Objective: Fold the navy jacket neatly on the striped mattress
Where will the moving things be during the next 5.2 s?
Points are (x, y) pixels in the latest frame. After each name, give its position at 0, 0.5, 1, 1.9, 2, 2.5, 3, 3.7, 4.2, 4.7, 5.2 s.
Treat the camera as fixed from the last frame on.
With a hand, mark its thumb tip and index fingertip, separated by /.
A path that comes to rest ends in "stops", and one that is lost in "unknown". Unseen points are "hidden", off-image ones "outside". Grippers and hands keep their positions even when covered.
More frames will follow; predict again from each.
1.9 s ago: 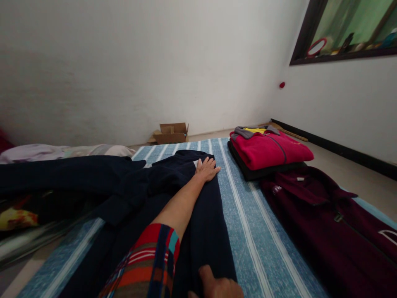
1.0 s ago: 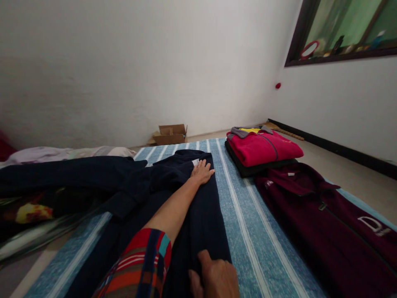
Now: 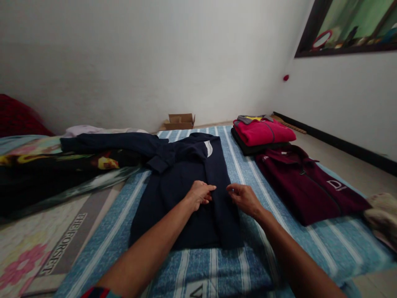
left hand: (216, 187)/(211, 189) (220, 197)/(218, 196) (221, 203)/(218, 198) (220, 208)/(219, 205) (219, 209)/(218, 205) (217, 209)/(213, 201) (212, 208)/(209, 195) (221, 171)/(216, 165) stops
right hand: (232, 191)/(226, 189) (208, 171)/(203, 172) (211, 162)/(210, 161) (234, 231)/(233, 205) (232, 244)/(233, 214) (238, 236)/(228, 215) (232, 237)/(218, 219) (216, 232)/(210, 221) unknown

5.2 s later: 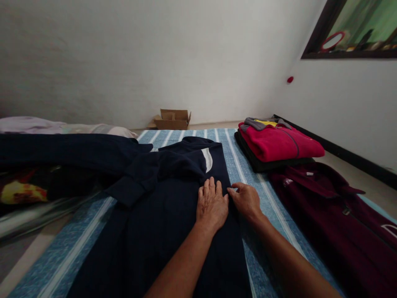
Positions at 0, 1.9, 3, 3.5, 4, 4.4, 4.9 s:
navy jacket: (171, 200) (169, 213) (168, 213) (167, 211) (172, 208) (171, 217) (166, 224)
left hand: (226, 195)/(219, 182) (228, 194)/(221, 186) (229, 198)/(220, 186) (229, 198)/(219, 184) (229, 195)/(219, 182) (230, 194)/(220, 182) (219, 246)/(218, 228)
right hand: (229, 188)/(231, 187) outside (202, 177)/(200, 177) (206, 172)/(199, 172) (221, 176)/(214, 174) (239, 239)/(227, 234) (219, 295)/(212, 264)

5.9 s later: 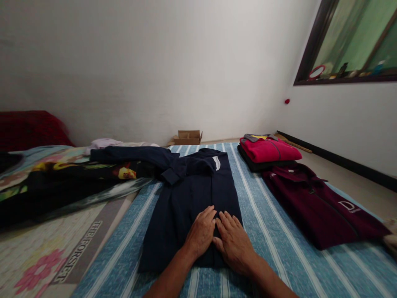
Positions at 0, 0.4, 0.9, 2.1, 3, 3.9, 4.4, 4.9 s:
left hand: (213, 220)/(218, 213) (213, 221)/(219, 213) (212, 223)/(218, 215) (213, 223)/(218, 213) (214, 223)/(219, 214) (204, 212)/(205, 201) (189, 206)/(186, 198) (159, 208)/(158, 208)

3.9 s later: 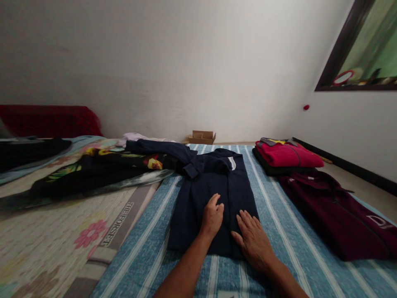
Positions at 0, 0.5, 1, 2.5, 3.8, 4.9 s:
navy jacket: (210, 189) (210, 188) (209, 189) (208, 189) (209, 189) (207, 180)
left hand: (221, 205)/(222, 195) (208, 197)/(204, 190) (181, 195)/(179, 195) (179, 193)/(176, 195) (224, 181)/(221, 178) (234, 167)/(236, 169)

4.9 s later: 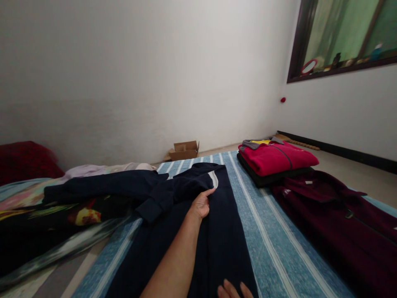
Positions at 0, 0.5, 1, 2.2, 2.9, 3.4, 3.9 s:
left hand: (216, 191)/(219, 191) (218, 190)/(221, 190) (217, 190)/(221, 190) (220, 193)/(219, 187) (221, 195)/(218, 186) (221, 194)/(221, 188) (226, 214)/(231, 212)

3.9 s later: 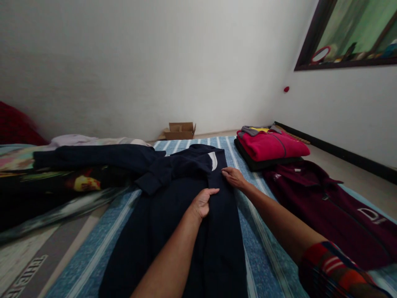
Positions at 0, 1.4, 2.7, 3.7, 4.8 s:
navy jacket: (179, 195) (179, 206) (179, 210) (178, 212) (171, 199)
left hand: (220, 191)/(224, 190) (221, 246)/(217, 236) (212, 256)/(211, 239) (159, 203)/(152, 198) unknown
right hand: (223, 172)/(220, 175) (212, 195)/(217, 185) (224, 244)/(225, 228) (199, 276)/(206, 243) (200, 218)/(206, 201)

